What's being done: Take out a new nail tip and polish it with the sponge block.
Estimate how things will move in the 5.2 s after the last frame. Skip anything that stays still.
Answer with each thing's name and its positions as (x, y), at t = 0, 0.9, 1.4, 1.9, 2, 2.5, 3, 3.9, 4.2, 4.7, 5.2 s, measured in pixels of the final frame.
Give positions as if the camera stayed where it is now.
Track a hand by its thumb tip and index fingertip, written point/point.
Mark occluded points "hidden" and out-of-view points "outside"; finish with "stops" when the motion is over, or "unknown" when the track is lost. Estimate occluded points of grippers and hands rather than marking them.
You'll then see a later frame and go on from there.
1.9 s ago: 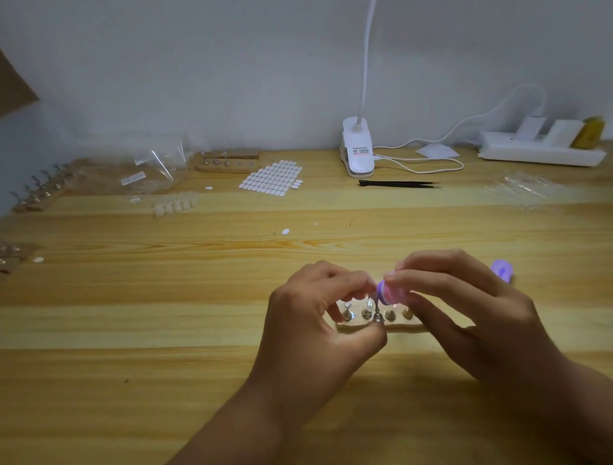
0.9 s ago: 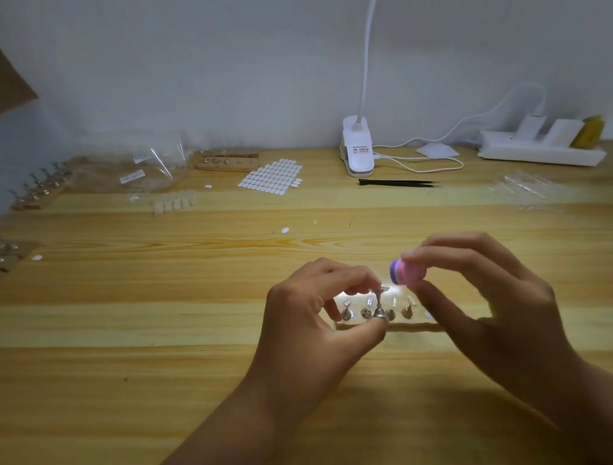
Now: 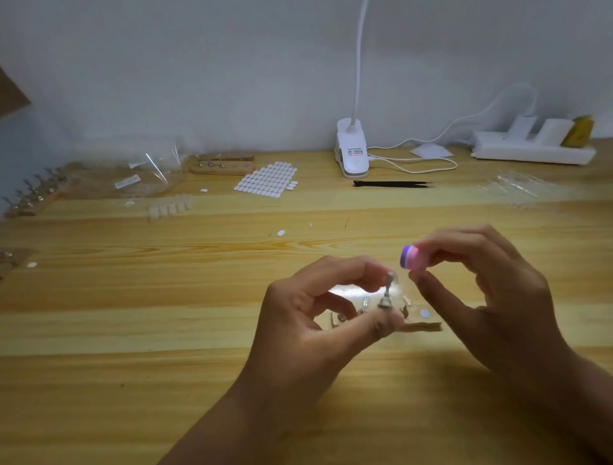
pink and purple sponge block: (415, 258) (387, 301) (389, 295) (400, 282) (385, 302) (397, 285) (394, 299) (394, 297) (397, 300) (411, 274) (393, 299)
metal holder with nail tip: (387, 290) (380, 284) (378, 279) (378, 280) (380, 281) (376, 280) (381, 288) stops
left hand: (400, 308)/(395, 273) (370, 284)/(388, 289) (382, 295)/(383, 280) (382, 294)/(385, 282) (387, 297)/(386, 283) (378, 296)/(385, 288) (381, 295)/(395, 295) (379, 284)/(394, 318) (378, 286)/(397, 324) (368, 284)/(384, 321) (379, 284)/(392, 325)
right hand: (414, 270)/(420, 246) (394, 300)/(393, 274) (397, 298)/(389, 285) (403, 286)/(402, 271) (398, 299)/(387, 288) (400, 294)/(397, 281) (404, 299)/(405, 271) (406, 297)/(402, 274) (411, 296)/(405, 269) (421, 279)/(406, 264) (410, 293)/(398, 275)

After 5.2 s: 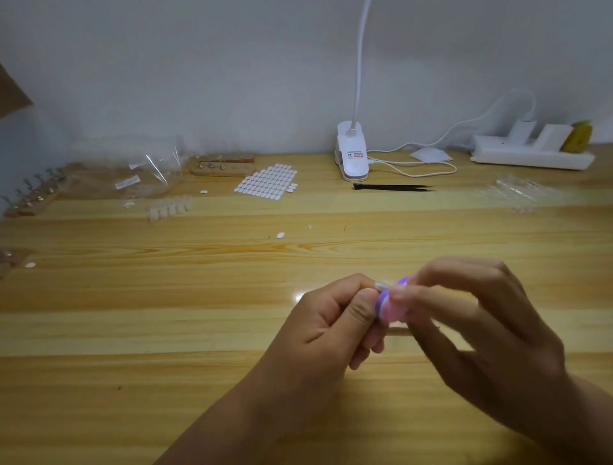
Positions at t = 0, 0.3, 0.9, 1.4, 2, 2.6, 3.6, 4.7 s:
pink and purple sponge block: (392, 303) (390, 307) (384, 304) (397, 285) (385, 298) (384, 306) (386, 297) (388, 286)
left hand: (378, 287)/(391, 329) (379, 284)/(385, 330) (371, 290)/(382, 331) (368, 286)/(384, 322) (381, 292)/(397, 306) (379, 297)/(388, 299) (383, 296)/(390, 297) (374, 305)/(386, 297)
right hand: (409, 297)/(396, 278) (406, 301)/(391, 281) (400, 300)/(392, 277) (409, 289)/(402, 267) (402, 299)/(396, 273) (402, 300)/(389, 273) (410, 295)/(387, 267) (408, 284)/(384, 267)

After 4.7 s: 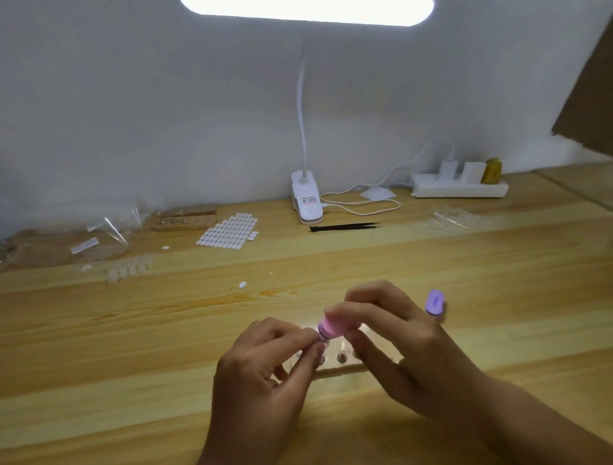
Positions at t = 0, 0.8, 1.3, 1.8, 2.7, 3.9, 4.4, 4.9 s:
pink and purple sponge block: (336, 327) (333, 342) (333, 338) (332, 353) (363, 295) (337, 329) (322, 356) (351, 313)
metal holder with nail tip: hidden hidden hidden (308, 339) (309, 328) (316, 330) (323, 331) (319, 334)
left hand: (325, 348)/(334, 338) (331, 342)/(334, 329) (329, 343)/(323, 328) (333, 355)/(284, 346) (303, 321)/(317, 328) (327, 340)/(328, 337) (340, 346)/(341, 340) (325, 343)/(328, 341)
right hand: (353, 323)/(331, 309) (348, 335)/(328, 316) (347, 338)/(327, 319) (349, 346)/(327, 327) (376, 300)/(363, 277) (356, 325)/(333, 310) (347, 344)/(324, 325) (367, 317)/(349, 300)

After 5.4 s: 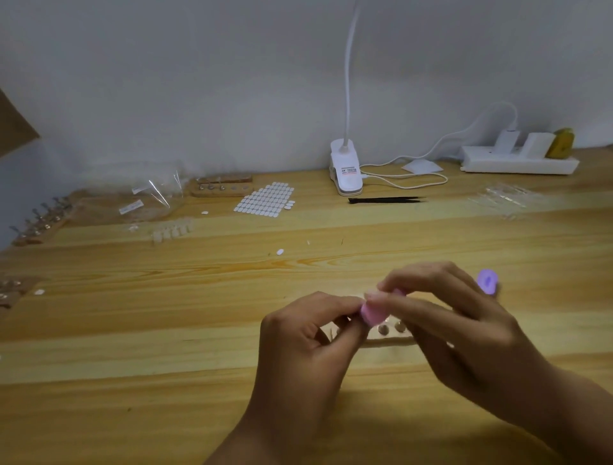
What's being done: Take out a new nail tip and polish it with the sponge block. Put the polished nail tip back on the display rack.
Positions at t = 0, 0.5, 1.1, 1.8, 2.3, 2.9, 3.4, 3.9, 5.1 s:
pink and purple sponge block: (377, 310) (432, 277) stops
metal holder with nail tip: (367, 302) (365, 302) (420, 316) (506, 294) hidden hidden hidden hidden hidden
wooden display rack with nail tips: (383, 333) (383, 333) (383, 333) (476, 287) outside outside hidden hidden hidden
wooden display rack with five metal holders: hidden hidden hidden hidden hidden hidden outside outside (361, 274)
left hand: (379, 314)/(385, 307) (368, 307)/(375, 302) (375, 340)/(367, 298) (441, 311)/(429, 267) outside outside (275, 223)/(270, 213) (9, 317)/outside (328, 289)/(321, 263)
right hand: (407, 303)/(374, 282) (424, 279)/(420, 262) (424, 325)/(407, 312) (505, 320)/(510, 311) outside outside (353, 235)/(362, 238) (61, 279)/(61, 257) (402, 286)/(393, 271)

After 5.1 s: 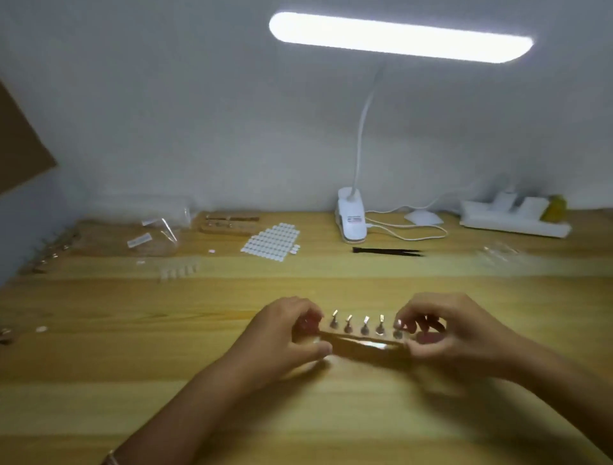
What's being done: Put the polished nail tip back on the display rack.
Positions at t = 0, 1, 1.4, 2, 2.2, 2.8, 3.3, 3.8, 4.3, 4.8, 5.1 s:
wooden display rack with five metal holders: (365, 333) (374, 367) stops
clear plastic strip of nail tips: (179, 271) (179, 271) (179, 266) (216, 256) (308, 272) (357, 314) (363, 314) stops
clear nail tip: hidden hidden hidden hidden hidden hidden (375, 318) (406, 335) (409, 360) stops
left hand: (333, 348)/(327, 320) (174, 292)/(160, 263) (178, 277)/(168, 250) (217, 265)/(211, 240) (302, 288)/(300, 264) (350, 330)/(357, 305) (341, 325)/(360, 317) stops
right hand: (405, 352)/(398, 339) (206, 275)/(198, 253) (184, 272)/(184, 256) (229, 263)/(223, 239) (315, 281)/(307, 254) (371, 324)/(368, 314) (373, 314)/(372, 308) (416, 343)/(416, 332) (416, 371)/(408, 353) (423, 356)/(414, 346) (416, 369)/(418, 368)

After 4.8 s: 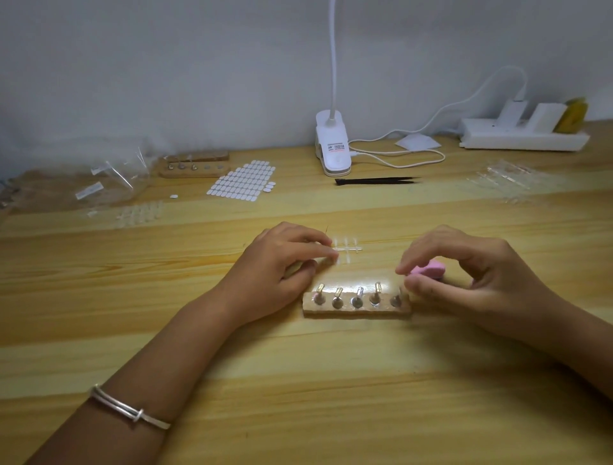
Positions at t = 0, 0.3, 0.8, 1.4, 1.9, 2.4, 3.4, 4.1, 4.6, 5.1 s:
clear plastic strip of nail tips: (343, 248) (343, 248) (343, 248) (334, 248) (341, 248) (342, 248) (343, 248) (332, 250) stops
clear nail tip: hidden hidden hidden (342, 247) (367, 237) (380, 286) (377, 289) (381, 287) stops
clear nail tip: hidden hidden hidden hidden hidden hidden hidden hidden (332, 245) (344, 256)
left hand: (313, 262)/(337, 253) (314, 262)/(336, 252) (313, 263)/(337, 253) (312, 262)/(335, 252) (313, 262)/(334, 256) (313, 261)/(335, 253) (313, 261)/(335, 252) (314, 264)/(326, 256) stops
right hand: (409, 283)/(400, 274) (401, 300)/(404, 297) (376, 244)/(381, 245) (340, 247)/(338, 238) (368, 233)/(382, 230) (378, 303)/(379, 280) (371, 304)/(385, 298) (330, 264)/(329, 245) (333, 247)/(333, 241) (346, 266)/(358, 255)

